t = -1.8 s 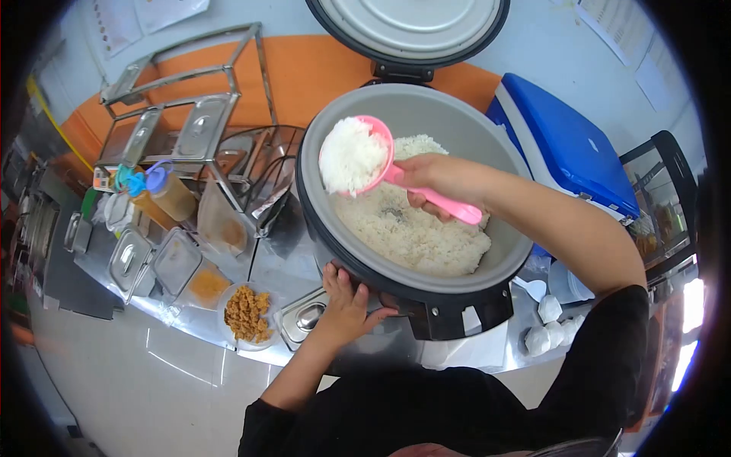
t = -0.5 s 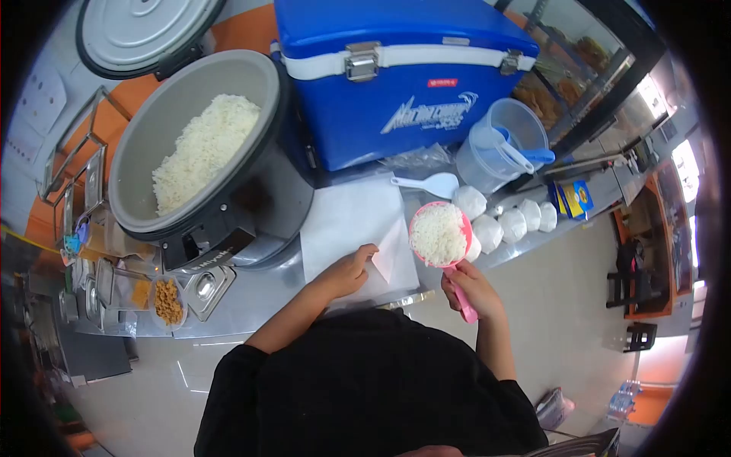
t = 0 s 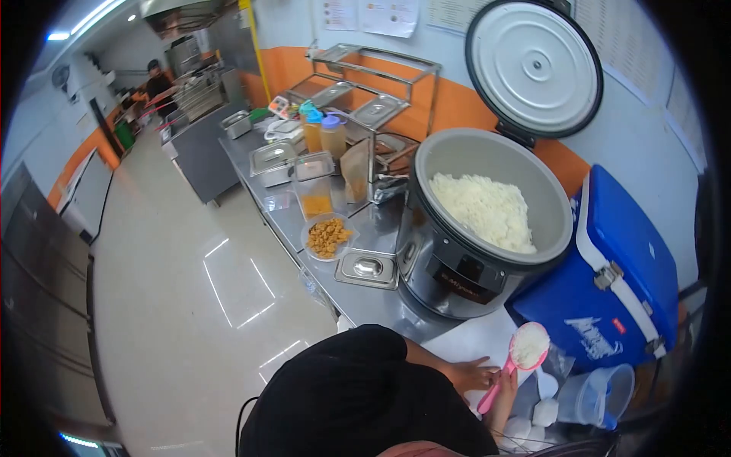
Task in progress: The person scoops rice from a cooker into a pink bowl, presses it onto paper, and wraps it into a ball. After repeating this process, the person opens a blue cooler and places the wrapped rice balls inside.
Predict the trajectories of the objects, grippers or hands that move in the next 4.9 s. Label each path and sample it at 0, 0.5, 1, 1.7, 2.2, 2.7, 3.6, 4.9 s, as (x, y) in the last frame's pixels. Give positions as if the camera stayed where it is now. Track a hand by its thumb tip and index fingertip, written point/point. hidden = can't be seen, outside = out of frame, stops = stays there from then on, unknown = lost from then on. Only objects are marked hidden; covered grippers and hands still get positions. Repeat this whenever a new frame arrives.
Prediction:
pink rice scoop: (528, 347) (514, 362) (508, 373) (497, 373) stops
left hand: (464, 405)/(492, 387) (469, 389)/(487, 380) (470, 363)/(485, 343) (470, 364)/(485, 343) unknown
right hand: (507, 370)/(504, 368) (496, 381)/(498, 374) (494, 393)/(497, 387) (488, 394)/(492, 386) stops

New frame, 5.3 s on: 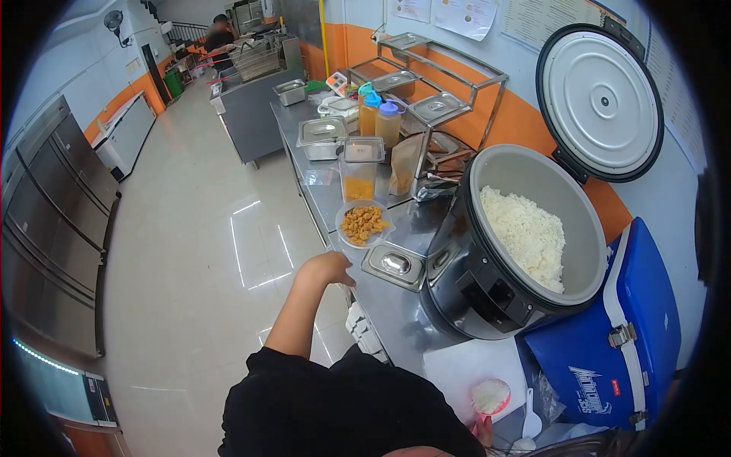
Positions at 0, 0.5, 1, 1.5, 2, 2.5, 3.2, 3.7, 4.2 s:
pink rice scoop: (490, 398) (490, 398) (488, 397) (487, 395) (494, 397) (495, 397) (506, 401) stops
left hand: (350, 289)/(346, 269) (355, 280)/(347, 257) (354, 277)/(345, 259) (173, 230)/(154, 205) (432, 338)/(449, 331) (441, 375)/(461, 370) (444, 370)/(452, 373) stops

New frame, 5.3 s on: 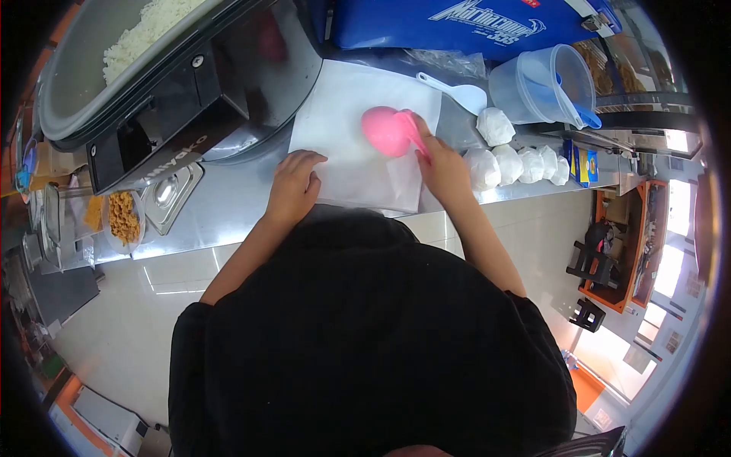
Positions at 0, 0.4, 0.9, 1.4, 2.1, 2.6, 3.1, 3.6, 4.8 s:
pink rice scoop: (387, 130) (369, 135) (370, 136) (371, 132) (372, 134) (367, 130) (464, 124) stops
white paper wrapper / wrapped rice ball: (360, 137) (360, 137) (360, 137) (360, 137) (360, 137) (360, 137) (360, 137) (360, 137) (363, 169)
left hand: (314, 175)/(323, 161) (355, 201)/(370, 193) (415, 211)/(431, 193) (415, 221)/(431, 191) (407, 218)/(431, 195) (407, 225)/(430, 198) (383, 213)/(406, 186) (388, 202)/(405, 188) (307, 141)/(306, 136)
right hand: (421, 153)/(422, 115) (412, 158)/(386, 125) (403, 153)/(376, 124) (401, 153)/(379, 124) (392, 151)/(380, 123) (392, 145)/(376, 119) (467, 143)/(476, 126) (424, 187)/(420, 171) (415, 196)/(420, 184)

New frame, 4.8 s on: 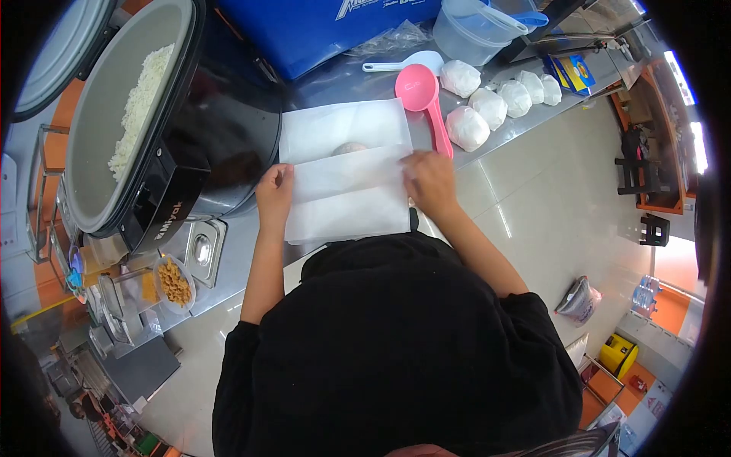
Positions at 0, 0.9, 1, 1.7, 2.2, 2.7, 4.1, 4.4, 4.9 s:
white paper wrapper / wrapped rice ball: (348, 171) (355, 163) (351, 173) (353, 169) (356, 169) (359, 168) (353, 163) (353, 162) (360, 157)
left hand: (291, 168)/(289, 165) (334, 155)/(343, 145) (333, 167)/(345, 156) (321, 174)/(334, 160) (320, 181)/(331, 168) (332, 194)/(332, 183) (334, 179)/(332, 177) (330, 173)/(331, 172) (336, 168)/(332, 156)
right hand: (399, 175)/(397, 162) (372, 195)/(350, 173) (384, 176)/(369, 147) (392, 162)/(375, 145) (391, 165)/(382, 158) (395, 177)/(387, 170) (385, 160)/(380, 157) (391, 160)/(386, 155) (393, 149)/(388, 142)

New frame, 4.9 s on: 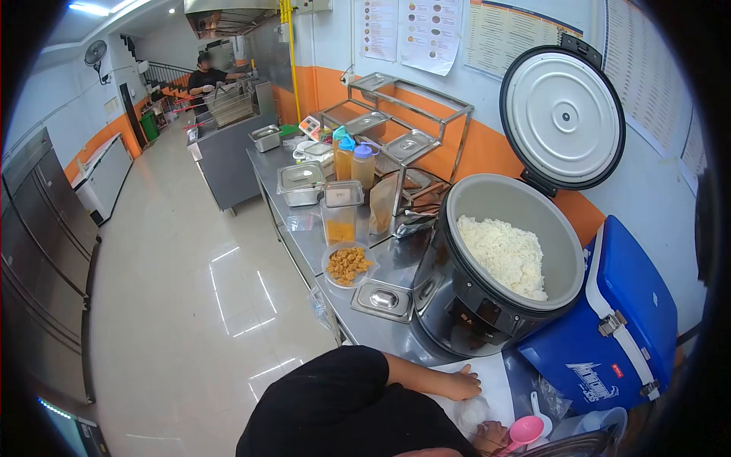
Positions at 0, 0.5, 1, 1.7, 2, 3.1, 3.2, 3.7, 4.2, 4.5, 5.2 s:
white paper wrapper / wrapped rice ball: (472, 414) (495, 411) (472, 403) (429, 399) (431, 425) outside stops
blue cooler lid: (646, 346) (646, 346) (646, 346) (646, 346) (646, 346) (646, 346) (646, 346) (647, 305) (657, 279) (672, 231) (648, 252)
left hand: (461, 400)/(470, 395) (476, 421)/(495, 395) (463, 407)/(475, 385) (425, 398)/(434, 384) (436, 443)/(462, 422) (480, 415)/(493, 395) (486, 415)/(499, 393) (460, 400)/(477, 406) (493, 298)/(512, 301) (543, 320)/(560, 324) (609, 284)/(624, 277)
right hand: (478, 432)/(483, 427) (497, 412)/(502, 405) (485, 408)/(489, 402) (430, 399)/(421, 390) (450, 442)/(451, 428) outside outside (634, 344)/(657, 320) (667, 305)/(673, 288) (690, 208)/(699, 195) (626, 357)/(638, 348)

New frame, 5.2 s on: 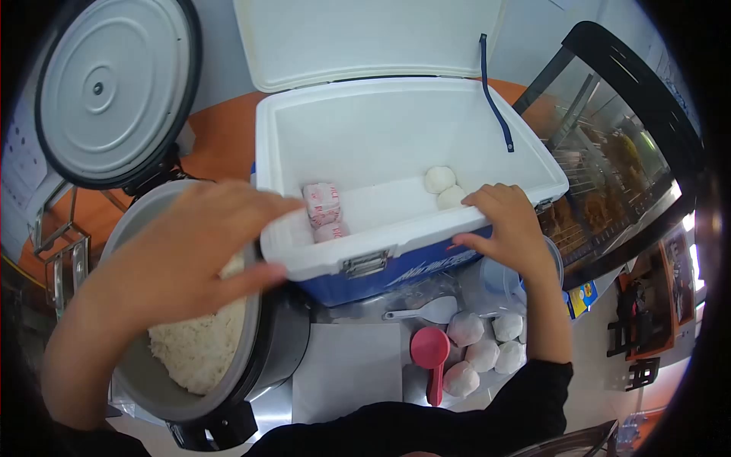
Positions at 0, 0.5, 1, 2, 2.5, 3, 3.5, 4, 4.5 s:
white paper wrapper / wrapped rice ball: (511, 356) (511, 356) (511, 356) (511, 356) (511, 356) (508, 361) (506, 365) (504, 369) (630, 185)
white wrapped rice ball: hidden hidden hidden (625, 218) (421, 194) (434, 223) (481, 187) hidden hidden
left hand: (261, 279)/(288, 218) (292, 274)/(305, 248) (248, 273)/(292, 235) (654, 297)/(673, 218) (434, 199)/(432, 175) (435, 217)/(432, 204) (479, 137)/(482, 144) (550, 224)/(555, 226) (622, 230)/(632, 147)
right hand: (456, 246)/(471, 207) (485, 240)/(495, 202) (576, 324)/(579, 324) (685, 307)/(666, 235) (547, 381)/(545, 380) (540, 383)/(540, 382) (522, 351)/(530, 350) (502, 366)/(515, 359) (669, 241)/(653, 196)

